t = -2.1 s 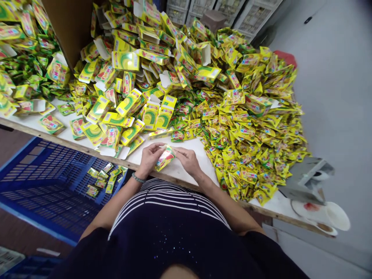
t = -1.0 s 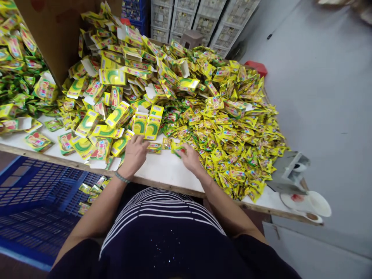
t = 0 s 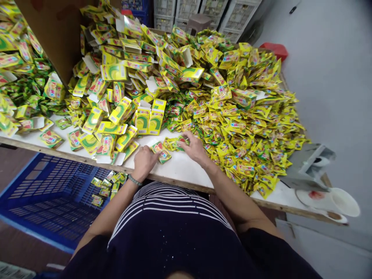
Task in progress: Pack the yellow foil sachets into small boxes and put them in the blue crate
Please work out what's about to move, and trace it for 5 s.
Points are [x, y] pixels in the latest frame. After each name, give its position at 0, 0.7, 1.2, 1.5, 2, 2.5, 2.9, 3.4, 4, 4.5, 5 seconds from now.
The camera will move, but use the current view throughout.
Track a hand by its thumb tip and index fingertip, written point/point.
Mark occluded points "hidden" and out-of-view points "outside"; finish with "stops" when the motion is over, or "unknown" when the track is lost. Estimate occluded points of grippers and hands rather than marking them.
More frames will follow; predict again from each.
small yellow-green box: [162, 153] [167, 155] [166, 157] [163, 159] [163, 161] [160, 160] [160, 160] [159, 157] [156, 158] [154, 155] [156, 159]
green foil sachet: [184, 142] [180, 145] [179, 149] [177, 152] [174, 154] [169, 148] [169, 148] hidden hidden hidden hidden
yellow foil sachet: hidden hidden hidden hidden hidden [183, 146] [177, 145] [165, 147] hidden hidden hidden
left hand: [160, 151]/[151, 152] [170, 157]/[161, 152] [170, 155]/[167, 149] [167, 156]/[165, 150] [169, 154]/[168, 153] [164, 152]/[163, 149] [162, 152]/[163, 150] [163, 155]/[161, 147] [157, 150]/[157, 144] [152, 146]/[150, 140] [157, 150]/[153, 143]
right hand: [179, 144]/[179, 139] [180, 145]/[183, 145] [179, 141]/[179, 143] [175, 143]/[175, 145] [172, 147]/[168, 141] [178, 149]/[188, 149] [169, 147]/[173, 146] [166, 146]/[167, 145] [161, 149]/[159, 138] [160, 148]/[163, 140] [160, 150]/[157, 145]

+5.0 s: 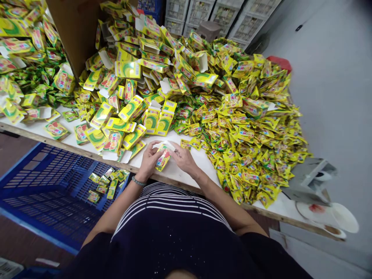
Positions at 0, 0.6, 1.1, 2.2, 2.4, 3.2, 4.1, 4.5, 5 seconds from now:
small yellow-green box: [151, 121] [151, 121] [151, 121] [151, 121] [152, 115] [165, 152] [168, 160] [167, 161] [163, 158]
green foil sachet: hidden hidden hidden hidden [182, 132] [184, 136] [176, 148] [174, 149] [169, 145]
left hand: [166, 150]/[161, 143] [167, 152]/[161, 145] [167, 153]/[164, 146] [150, 129]/[144, 127] [163, 121]/[154, 117] [167, 146]/[163, 143] [176, 161]/[173, 155] [175, 158]/[171, 154] [170, 153]/[166, 148]
right hand: [169, 150]/[165, 145] [169, 148]/[166, 148] [169, 155]/[164, 149] [181, 134]/[184, 126] [181, 136]/[184, 129] [186, 136]/[185, 138] [179, 145]/[180, 148] [173, 146]/[174, 147] [180, 136]/[181, 134]

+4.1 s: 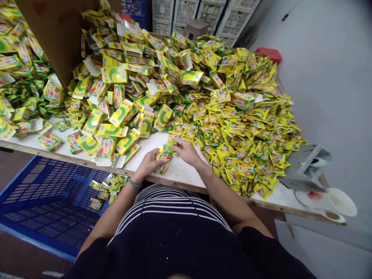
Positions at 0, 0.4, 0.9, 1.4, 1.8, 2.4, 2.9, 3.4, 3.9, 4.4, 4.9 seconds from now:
small yellow-green box: [162, 161] [162, 162] [157, 160] [160, 165] [158, 162] [160, 165] [157, 160] [157, 163] [158, 164] [156, 166] [110, 170]
yellow foil sachet: hidden hidden [176, 140] [164, 154] [164, 146] [162, 154] hidden hidden hidden hidden hidden
left hand: [170, 161]/[167, 156] [168, 159]/[165, 155] [163, 154]/[159, 149] [167, 160]/[166, 153] [167, 158]/[164, 151] [166, 161]/[165, 153] [159, 152]/[151, 143] [158, 153]/[152, 148] [159, 154]/[155, 149] [159, 153]/[156, 148] [109, 159]/[109, 155]
right hand: [172, 145]/[174, 148] [166, 147]/[168, 148] [172, 137]/[174, 134] [164, 150]/[162, 151] [164, 147]/[169, 145] [162, 150]/[164, 152] [162, 151]/[161, 146] [162, 152]/[158, 151] [161, 151]/[160, 151] [160, 158]/[153, 152] [157, 121]/[169, 113]

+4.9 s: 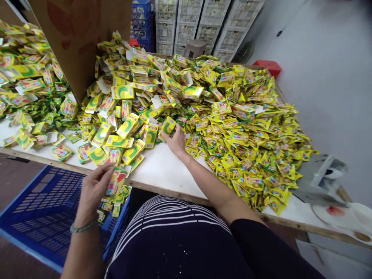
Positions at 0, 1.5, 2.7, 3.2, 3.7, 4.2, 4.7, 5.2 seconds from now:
small yellow-green box: [169, 127] [161, 170] [161, 172] [161, 173] [158, 173] [157, 171] [156, 173] [160, 173]
yellow foil sachet: hidden [186, 149] [171, 158] [169, 160] [162, 161] hidden hidden hidden
left hand: [116, 170]/[116, 165] [165, 164]/[161, 162] [164, 165]/[163, 162] [164, 165]/[163, 162] [164, 166]/[162, 160] [158, 161]/[156, 154] [159, 162]/[155, 158] [161, 163]/[157, 158]
right hand: [162, 133]/[173, 125] [182, 151]/[185, 140] [168, 158]/[171, 159] [168, 160]/[175, 162] [165, 160]/[164, 158] [165, 160]/[165, 152] [162, 163]/[159, 157] [162, 161]/[161, 160]

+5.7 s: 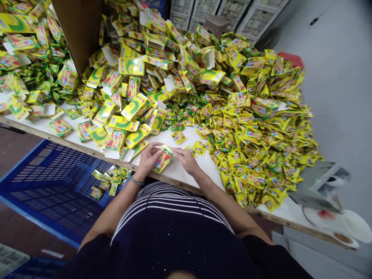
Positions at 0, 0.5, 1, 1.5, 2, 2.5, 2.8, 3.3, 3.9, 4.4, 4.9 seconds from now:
small yellow-green box: [163, 160] [162, 162] [164, 162] [164, 161] [142, 158] hidden hidden hidden hidden hidden hidden
small yellow-green box: [158, 121] [158, 121] [158, 121] [158, 121] [158, 121] [158, 121] [154, 117] [165, 144] [172, 155] [168, 157] [166, 158]
green foil sachet: hidden hidden hidden hidden hidden hidden hidden [189, 136] [185, 142] [178, 142] [170, 147]
left hand: [165, 150]/[162, 145] [165, 151]/[162, 145] [168, 153]/[168, 150] [166, 152]/[167, 149] [146, 153]/[144, 147] [159, 120]/[149, 119] [162, 124]/[161, 118] [165, 151]/[171, 136] [183, 149]/[175, 145] [174, 149]/[169, 148] [170, 150]/[166, 148]
right hand: [170, 152]/[164, 148] [165, 155]/[162, 146] [169, 150]/[167, 151] [170, 152]/[167, 154] [177, 135]/[174, 135] [177, 124]/[180, 123] [172, 126]/[178, 121] [188, 134]/[191, 137] [187, 141]/[192, 143] [181, 135]/[183, 138] [183, 140]/[183, 137]

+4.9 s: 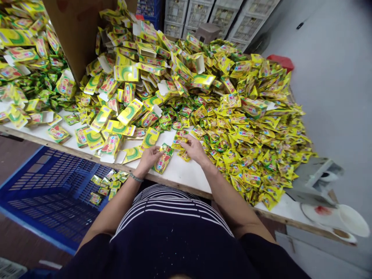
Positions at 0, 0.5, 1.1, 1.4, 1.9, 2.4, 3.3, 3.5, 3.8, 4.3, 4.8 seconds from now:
small yellow-green box: [163, 160] [167, 163] [166, 165] [166, 166] [163, 165] [165, 166] [166, 167] [166, 168] [165, 167] hidden hidden
yellow foil sachet: [181, 141] [175, 149] [172, 150] [170, 153] hidden hidden hidden hidden hidden hidden hidden
left hand: [167, 152]/[162, 150] [171, 155]/[169, 152] [170, 158]/[167, 152] [171, 159]/[168, 153] [165, 158]/[159, 149] [167, 160]/[161, 154] [167, 161]/[165, 154] [166, 160]/[165, 157] [167, 160]/[166, 157] [124, 153]/[119, 151] [158, 142]/[152, 127]
right hand: [179, 142]/[179, 139] [174, 150]/[170, 151] [169, 150]/[171, 148] [168, 151]/[168, 151] [170, 149]/[170, 147] [169, 156]/[167, 153] [170, 159]/[167, 158] [170, 159]/[166, 157] [169, 160]/[164, 157] [179, 158]/[183, 153] [177, 136]/[178, 136]

